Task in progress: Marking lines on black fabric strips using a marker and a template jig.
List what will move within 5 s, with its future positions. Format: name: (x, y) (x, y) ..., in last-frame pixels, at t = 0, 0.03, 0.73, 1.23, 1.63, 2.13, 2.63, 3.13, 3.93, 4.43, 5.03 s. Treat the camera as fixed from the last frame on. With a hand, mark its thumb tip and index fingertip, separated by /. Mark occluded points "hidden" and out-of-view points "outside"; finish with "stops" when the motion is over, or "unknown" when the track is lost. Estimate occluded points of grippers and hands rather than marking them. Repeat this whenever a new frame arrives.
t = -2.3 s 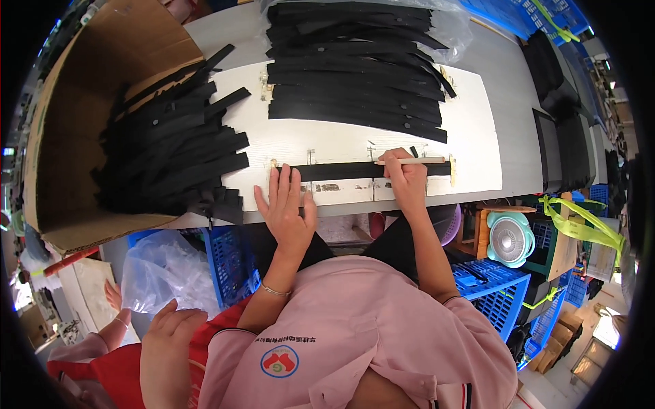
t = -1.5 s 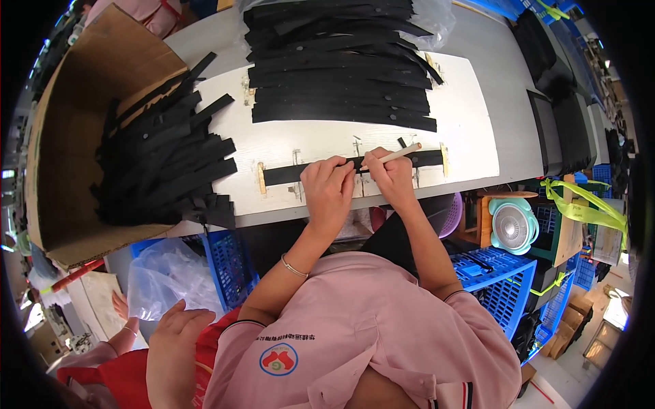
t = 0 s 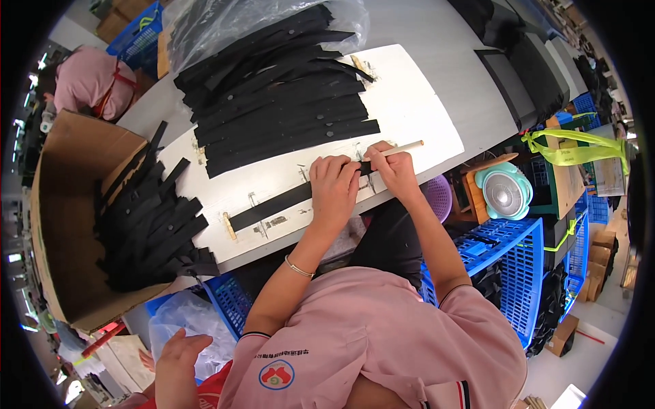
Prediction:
white marker pencil: (397, 150) (395, 150) (393, 155) (416, 150) (412, 150) (409, 151) (371, 205) (401, 193) (396, 155) (394, 155) (384, 157)
black fabric strip: (315, 188) (315, 188) (315, 188) (311, 176) (297, 154) stops
black fabric strip: hidden hidden hidden hidden hidden (188, 234) (282, 204) (312, 192) stops
left hand: (357, 175)/(357, 167) (357, 174)/(357, 167) (357, 175)/(356, 166) (334, 195)/(324, 172) (260, 206)/(259, 178) (233, 210)/(229, 201) (333, 208)/(323, 181) (342, 214)/(332, 183) unknown
right hand: (371, 152)/(367, 157) (371, 152)/(367, 157) (372, 159)/(371, 167) (394, 148)/(387, 161) (392, 145)/(385, 157) (384, 146)/(376, 153) (359, 199)/(355, 176) (389, 183)/(392, 160) (375, 158)/(369, 159) (375, 161)/(373, 170) (361, 164)/(355, 173)

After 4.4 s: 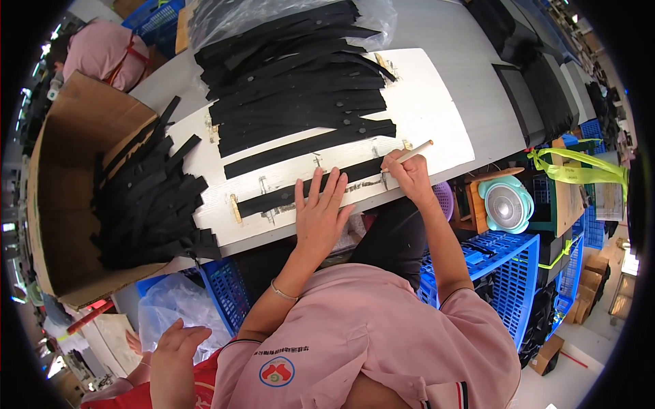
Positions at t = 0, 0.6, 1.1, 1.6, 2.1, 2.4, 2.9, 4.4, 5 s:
white marker pencil: (408, 155) (399, 155) (355, 164) (351, 167) (363, 161) (363, 162) (365, 161) (284, 186) (329, 200)
right hand: (389, 159)/(385, 167) (376, 159)/(369, 168) (332, 168)/(331, 172) (331, 176)/(334, 183) (340, 168)/(337, 179) (341, 168)/(336, 179) (341, 168)/(338, 178) (270, 196)/(274, 199) (325, 191)/(310, 171)

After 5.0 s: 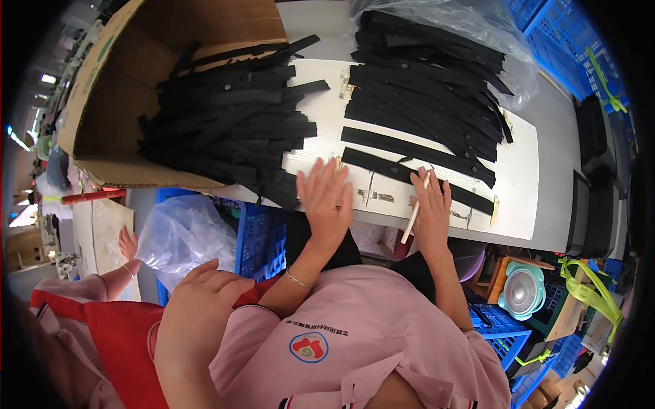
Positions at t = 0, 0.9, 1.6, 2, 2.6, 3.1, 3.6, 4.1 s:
white marker pencil: (416, 210) (398, 184) (441, 218) (452, 235) (479, 239) (485, 240) (406, 187) (405, 185)
black fabric strip: (422, 180) (428, 149) stops
black fabric strip: hidden hidden (374, 180) (397, 187) (422, 186) (423, 191) stops
left hand: (347, 187)/(346, 170) (276, 160)/(279, 138) (341, 185)/(347, 172) (369, 206)/(368, 183) (370, 201)/(364, 173) (363, 199)/(364, 182) stops
right hand: (414, 200)/(414, 176) (390, 177)/(400, 155) (445, 207)/(444, 201) (450, 228)/(462, 218) (474, 230)/(488, 218) (481, 224)/(491, 214) (383, 177)/(382, 176) (382, 175)/(380, 175)

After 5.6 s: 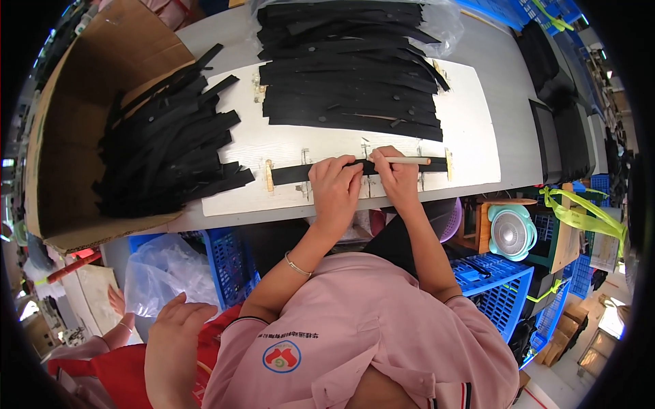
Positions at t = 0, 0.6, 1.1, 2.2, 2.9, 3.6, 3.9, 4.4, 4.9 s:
white marker pencil: (399, 161) (414, 164) (450, 159) (460, 167) (459, 160) (407, 200) (446, 198) (440, 194) (341, 160)
black fabric strip: (360, 168) (360, 168) (360, 168) (360, 169) (358, 131) stops
black fabric strip: hidden hidden hidden hidden (180, 199) (318, 172) (360, 166) stops
left hand: (359, 174)/(359, 166) (356, 175)/(355, 168) (401, 172)/(404, 166) (399, 191)/(399, 167) (249, 185)/(242, 166) (387, 171)/(391, 157) (333, 186)/(331, 170) (297, 187)/(294, 173) (300, 186)/(295, 173)
right hand: (376, 154)/(374, 159) (388, 164)/(383, 170) (429, 152)/(423, 155) (444, 158)/(434, 167) (443, 149)/(434, 152) (399, 186)/(405, 169) (439, 185)/(448, 165) (432, 168)/(433, 151) (317, 161)/(312, 162)

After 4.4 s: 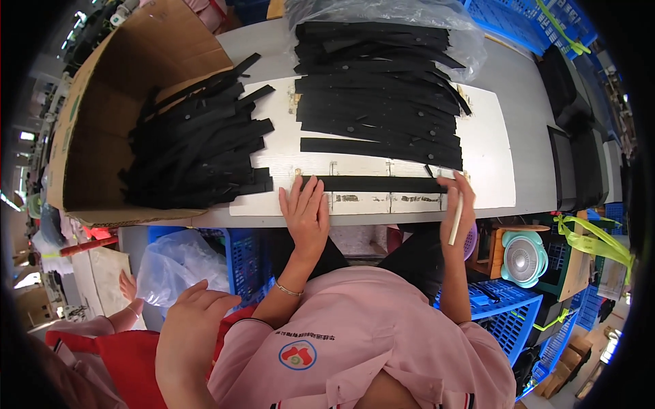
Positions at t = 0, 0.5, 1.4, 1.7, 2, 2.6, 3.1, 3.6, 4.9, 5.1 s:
white marker pencil: (456, 215) (366, 175) (370, 183) (426, 179) (420, 178) (413, 180) (472, 180) (465, 179) (484, 185) (482, 185)
black fabric strip: (384, 149) (384, 149) (384, 149) (384, 149) (384, 149) (384, 149) (384, 149) (384, 149) (378, 124) hidden
black fabric strip: (385, 184) (385, 184) (385, 184) (385, 184) (385, 184) (385, 184) (385, 184) (385, 184) (379, 136) (371, 123)
neat pile of black fabric strips: (377, 85) (377, 85) (377, 85) (377, 85) (377, 85) (377, 85) (377, 85) (377, 85) (376, 75) (374, 71)
left hand: (323, 197)/(320, 184) (325, 197)/(322, 184) (325, 197)/(323, 185) (322, 198)/(321, 185) (371, 196)/(372, 183) (380, 193)/(381, 186) (382, 191)/(383, 182) (429, 190)/(431, 181) (422, 137)/(417, 103) (408, 122)/(399, 89)
right hand: (450, 189)/(453, 173) (343, 174)/(338, 175) (348, 183)/(346, 189) (405, 171)/(397, 176) (401, 171)/(395, 178) (395, 177)/(393, 186) (455, 171)/(446, 180) (448, 171)/(440, 178) (471, 173)/(460, 179) (469, 172)/(458, 180)

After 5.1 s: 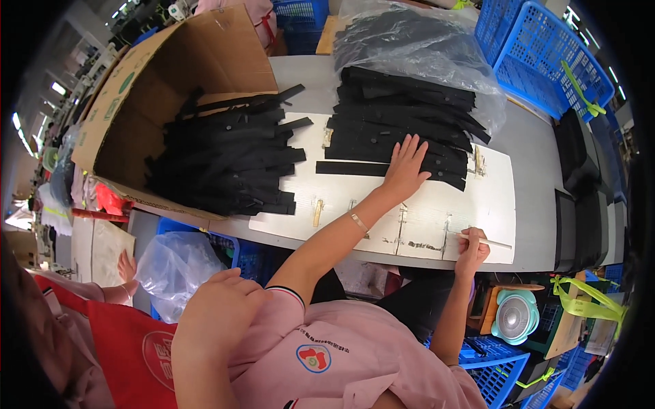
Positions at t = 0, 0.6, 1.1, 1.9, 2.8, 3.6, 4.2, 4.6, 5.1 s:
white marker pencil: (484, 241) (479, 238) (428, 265) (462, 267) (384, 218) (380, 220) (435, 228) (425, 227) (428, 227)
black fabric strip: hidden (247, 162) (370, 215) (396, 227) stops
left hand: (427, 175)/(424, 144) (301, 159)/(299, 149) (420, 243)/(424, 221) (365, 249)/(358, 219) (352, 244)/(341, 217) (353, 244)/(344, 219) (349, 241)/(342, 220) (364, 233)/(363, 222) (390, 229)/(390, 227)
right hand: (474, 228)/(463, 234) (467, 226)/(457, 230) (422, 250)/(431, 235) (456, 256)/(465, 241) (364, 212)/(360, 211) (358, 219)/(357, 223) (415, 220)/(410, 223) stops

